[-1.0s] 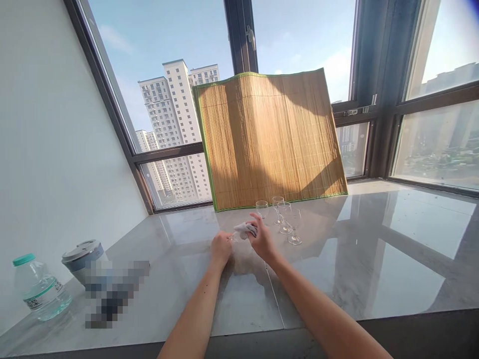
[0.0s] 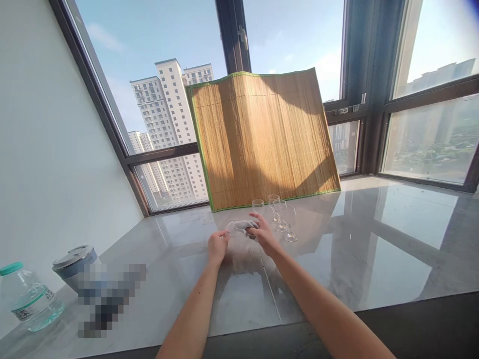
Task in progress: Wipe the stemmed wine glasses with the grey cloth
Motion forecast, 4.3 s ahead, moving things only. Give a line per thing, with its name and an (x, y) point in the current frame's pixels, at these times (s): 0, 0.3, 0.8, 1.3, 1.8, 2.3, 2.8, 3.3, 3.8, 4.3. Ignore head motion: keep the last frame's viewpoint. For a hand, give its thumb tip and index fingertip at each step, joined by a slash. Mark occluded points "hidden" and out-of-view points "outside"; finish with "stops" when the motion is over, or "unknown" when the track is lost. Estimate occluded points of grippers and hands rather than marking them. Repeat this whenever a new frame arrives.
grey cloth: (245, 227) (245, 231) (241, 240) (244, 238) (240, 242) (253, 235) (259, 233) (260, 241) (258, 241) (249, 244)
small stemmed wine glass: (235, 228) (232, 224) (222, 223) (232, 223) (239, 225) (259, 222) (264, 222) (264, 225) (262, 226) (243, 226)
left hand: (229, 236)/(230, 234) (240, 230)/(241, 239) (233, 229)/(232, 233) (238, 235)/(234, 228) (236, 231)/(242, 234) (233, 232)/(238, 238) (232, 233)/(237, 239) (230, 232)/(236, 238) (231, 233)/(236, 238) (238, 233)/(244, 239)
right hand: (248, 229)/(250, 215) (249, 232)/(252, 218) (248, 241)/(244, 227) (251, 240)/(249, 225) (241, 242)/(242, 224) (260, 238)/(264, 223) (262, 235)/(269, 220) (265, 244)/(270, 230) (262, 244)/(262, 230) (254, 247)/(247, 239)

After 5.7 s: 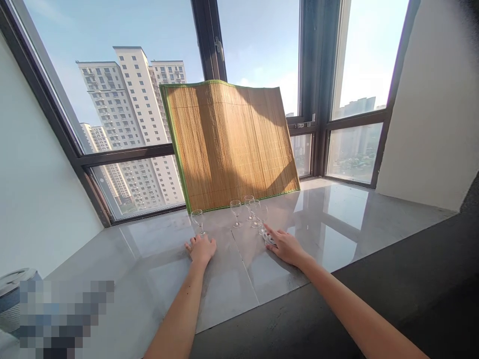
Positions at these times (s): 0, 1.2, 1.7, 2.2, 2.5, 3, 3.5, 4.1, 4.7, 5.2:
grey cloth: (268, 239) (258, 235) (219, 246) (225, 255) (261, 233) (253, 230) (239, 235) (229, 233) (235, 230) (221, 240)
small stemmed wine glass: (236, 212) (236, 212) (236, 212) (236, 212) (236, 212) (236, 212) (236, 212) (236, 212) (234, 213) (215, 222)
small stemmed wine glass: (255, 213) (255, 213) (255, 213) (255, 213) (255, 213) (252, 214) (237, 217) (218, 218) (213, 215) (213, 215)
small stemmed wine glass: (262, 220) (258, 219) (216, 224) (212, 228) (211, 228) (196, 227) stops
left hand: (210, 239)/(208, 238) (208, 234)/(209, 233) (206, 225)/(203, 222) (218, 227)/(206, 217) (215, 228)/(206, 219) (202, 227)/(190, 223) stops
right hand: (270, 243)/(264, 223) (265, 242)/(252, 229) (229, 253)/(215, 243) (242, 260)/(224, 249) (269, 241)/(256, 226) (261, 235)/(248, 223) (247, 241)/(234, 230) (235, 238)/(224, 229) (243, 236)/(232, 224) (230, 244)/(217, 234)

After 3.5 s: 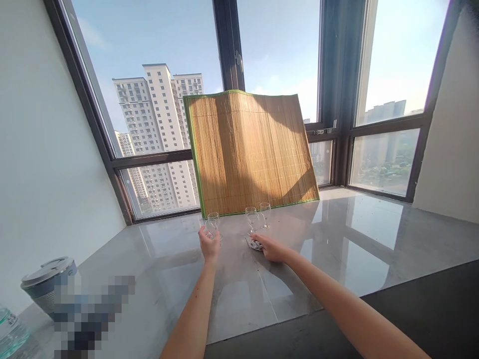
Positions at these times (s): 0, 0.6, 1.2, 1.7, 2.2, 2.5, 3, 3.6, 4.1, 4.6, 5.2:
grey cloth: (254, 243) (243, 240) (250, 237) (236, 246) (254, 244) (265, 235) (264, 232) (226, 261) (251, 259) (253, 232) (258, 241)
small stemmed wine glass: (251, 216) (251, 216) (250, 219) (233, 227) (229, 228) (229, 228) (229, 228) (229, 228) (229, 228) (229, 228) (231, 233)
small stemmed wine glass: (265, 214) (265, 214) (265, 214) (265, 214) (265, 214) (265, 214) (265, 216) (234, 229) stops
small stemmed wine glass: (253, 224) (233, 223) (230, 220) stops
left hand: (216, 231)/(205, 227) (216, 231)/(205, 227) (217, 231)/(207, 228) (217, 232)/(207, 227) (218, 235)/(207, 227) (216, 235)/(207, 227) (209, 233)/(205, 227) (186, 235)/(185, 230) (201, 243)/(206, 246) (219, 239)/(222, 246) (232, 241)/(227, 240)
right hand: (263, 250)/(249, 237) (249, 246)/(239, 235) (258, 245)/(247, 231) (245, 252)/(232, 240) (261, 248)/(250, 238) (272, 240)/(261, 228) (269, 239)/(260, 230) (238, 268)/(219, 257) (260, 268)/(249, 236) (259, 239)/(261, 209) (259, 245)/(260, 227)

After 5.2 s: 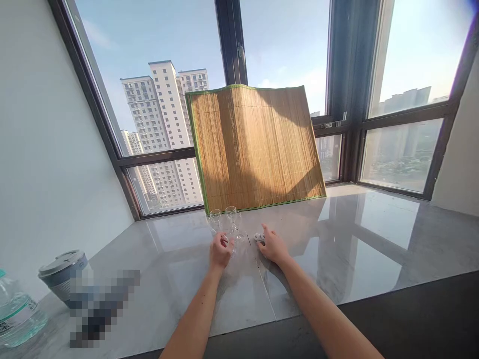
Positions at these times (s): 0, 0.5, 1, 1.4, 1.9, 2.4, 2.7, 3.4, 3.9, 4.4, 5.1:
grey cloth: (260, 238) (252, 238) (260, 231) (254, 241) (263, 234) (253, 245) (257, 237) (265, 228) (267, 229) (264, 231) (262, 235)
small stemmed wine glass: (225, 232) (242, 236) (249, 237) (251, 242) (250, 237) (251, 236) (257, 229) (265, 219) (268, 215) stops
small stemmed wine glass: (215, 229) (215, 229) (215, 229) (215, 229) (215, 229) (215, 229) (215, 229) (215, 229) (216, 228) (227, 229) (238, 233)
left hand: (233, 238)/(228, 237) (241, 238)/(237, 234) (251, 249)/(244, 235) (248, 252)/(246, 236) (249, 241)/(243, 232) (249, 240)/(246, 233) (231, 234)/(232, 232) (220, 234)/(211, 231) (220, 237)/(216, 235) (241, 239)/(240, 235) (246, 240)/(243, 239)
right hand: (261, 242)/(262, 225) (248, 240)/(252, 222) (260, 231)/(261, 218) (260, 244)/(254, 228) (260, 233)/(264, 224) (251, 249)/(248, 232) (254, 240)/(256, 226) (266, 232)/(268, 223) (266, 230)/(270, 222) (264, 231)/(267, 223) (265, 237)/(264, 228)

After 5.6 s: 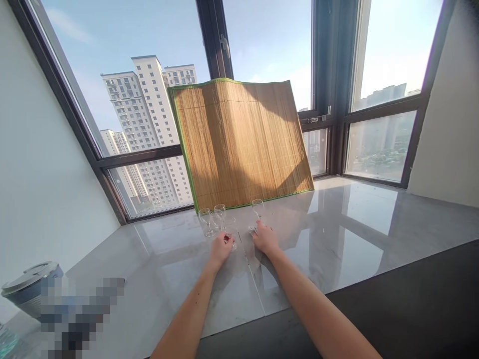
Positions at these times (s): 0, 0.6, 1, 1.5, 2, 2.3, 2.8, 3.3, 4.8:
grey cloth: (253, 230) (254, 232) (246, 237) (246, 232) (251, 232) (249, 235) (247, 234) (244, 235) (264, 226)
small stemmed wine glass: (228, 231) (229, 231) (232, 232) (238, 233) (240, 237) (239, 237) (238, 234) (234, 234) (262, 217)
left hand: (233, 238)/(231, 239) (234, 239)/(234, 239) (231, 234)/(233, 239) (234, 242)/(235, 243) (233, 244)/(234, 245) (231, 242)/(234, 239) (236, 234)/(235, 234) (237, 236)/(235, 240) (220, 233)/(213, 226)
right hand: (256, 233)/(256, 225) (255, 234)/(256, 225) (255, 243)/(250, 225) (247, 234)/(248, 219) (250, 234)/(250, 223) (249, 235)/(247, 222) (246, 235)/(249, 225) (245, 239)/(245, 227) (265, 231)/(267, 221)

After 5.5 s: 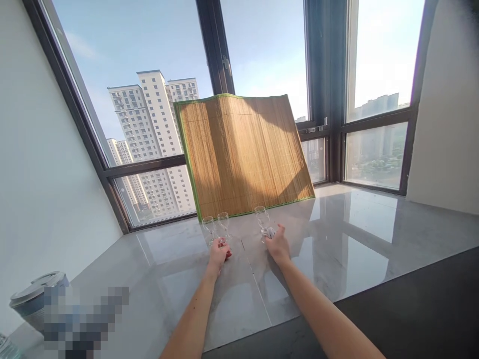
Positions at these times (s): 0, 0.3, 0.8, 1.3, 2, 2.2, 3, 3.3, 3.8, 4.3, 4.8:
grey cloth: (268, 233) (272, 231) (257, 235) (257, 242) (246, 247) (245, 247) (243, 240) (241, 248) (256, 245) (252, 247) (250, 250)
small stemmed wine glass: (222, 233) (222, 233) (222, 233) (222, 233) (223, 234) (224, 234) (233, 236) (235, 248) (239, 244) (242, 247) (242, 250)
left hand: (230, 243)/(225, 239) (231, 242)/(227, 240) (232, 242)/(228, 241) (232, 242)/(228, 240) (231, 243)/(230, 242) (229, 243)/(230, 241) (229, 245)/(230, 242) (231, 250)/(235, 252) (231, 247)/(235, 246) (234, 249)/(240, 249) (240, 243)/(240, 243)
right hand: (267, 234)/(278, 224) (270, 232)/(279, 222) (258, 239)/(258, 227) (262, 247)/(260, 235) (247, 252)/(247, 235) (249, 252)/(245, 234) (249, 250)/(242, 231) (249, 256)/(240, 241) (258, 248)/(258, 229) (251, 248)/(253, 232) (248, 257)/(248, 242)

